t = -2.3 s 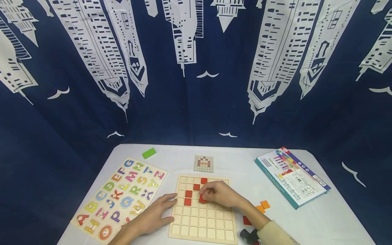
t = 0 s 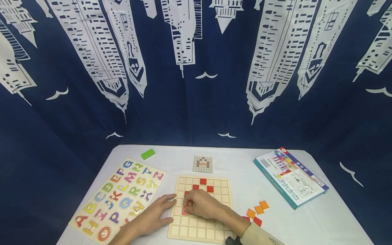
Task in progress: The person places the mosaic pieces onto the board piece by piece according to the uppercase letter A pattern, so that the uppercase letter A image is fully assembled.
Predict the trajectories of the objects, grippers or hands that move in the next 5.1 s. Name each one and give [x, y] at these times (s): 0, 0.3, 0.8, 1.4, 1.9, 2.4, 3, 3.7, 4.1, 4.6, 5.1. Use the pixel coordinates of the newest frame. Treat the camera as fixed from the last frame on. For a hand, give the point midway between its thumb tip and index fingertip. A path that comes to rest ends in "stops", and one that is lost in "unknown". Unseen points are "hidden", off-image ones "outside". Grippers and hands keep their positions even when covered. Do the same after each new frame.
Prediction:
orange square mosaic tile: [251, 214] [251, 214] [251, 214] [251, 214] [251, 214] [251, 214] [249, 211] [245, 207] [238, 206] [224, 207] [209, 207]
right hand: [188, 210] [189, 211] [189, 209] [213, 198] [241, 203] [253, 210] [252, 210] [249, 207] [243, 206] [228, 206] [214, 205]

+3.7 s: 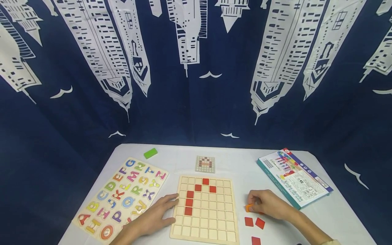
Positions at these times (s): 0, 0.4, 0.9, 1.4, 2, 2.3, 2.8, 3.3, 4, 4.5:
orange square mosaic tile: [249, 208] [241, 207] [227, 207] [213, 207] [204, 206] [201, 205] [197, 204] stops
right hand: [252, 208] [246, 207] [231, 207] [217, 205] [208, 205] [205, 204] [202, 202] stops

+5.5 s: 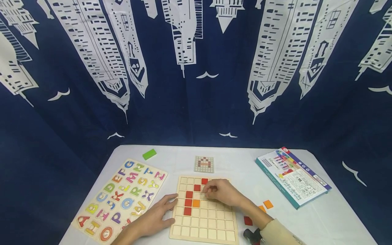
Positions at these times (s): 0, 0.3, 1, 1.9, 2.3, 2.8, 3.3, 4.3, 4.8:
orange square mosaic tile: [262, 209] [262, 209] [262, 209] [261, 210] [263, 210] [263, 209] [253, 202] [220, 199] [207, 201]
right hand: [209, 195] [224, 192] [261, 201] [265, 209] [267, 209] [266, 206] [257, 199] [223, 197] [211, 198]

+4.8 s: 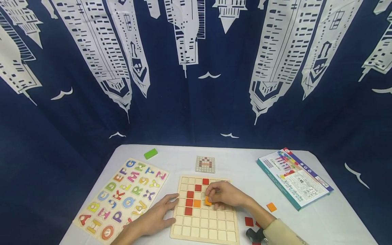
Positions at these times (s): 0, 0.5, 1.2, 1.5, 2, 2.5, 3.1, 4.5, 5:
right hand: [212, 198] [209, 202] [208, 202] [208, 202] [208, 202] [208, 201] [229, 197] [271, 207] [268, 207]

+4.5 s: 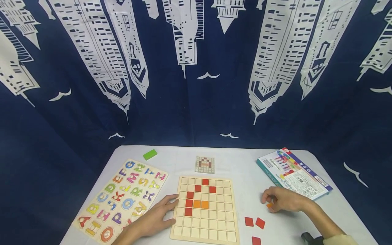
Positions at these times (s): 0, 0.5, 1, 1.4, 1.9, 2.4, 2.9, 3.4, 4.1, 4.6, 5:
orange square mosaic tile: [270, 206] [266, 204] [263, 204] [259, 208] [249, 203] [234, 200] [220, 201] [214, 205] stops
right hand: [271, 207] [267, 207] [264, 206] [261, 206] [253, 201] [238, 197] [222, 198] [216, 201] stops

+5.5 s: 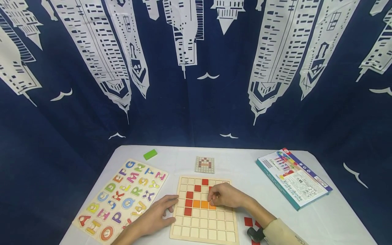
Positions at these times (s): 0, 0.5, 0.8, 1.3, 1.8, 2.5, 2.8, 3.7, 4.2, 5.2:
red square mosaic tile: [248, 222] [248, 222] [248, 222] [248, 222] [248, 222] [246, 218] [246, 216] [243, 207] [229, 197] [220, 198]
right hand: [214, 203] [216, 202] [226, 200] [247, 208] [250, 218] [249, 218] [250, 217] [245, 205] [232, 195] [223, 196]

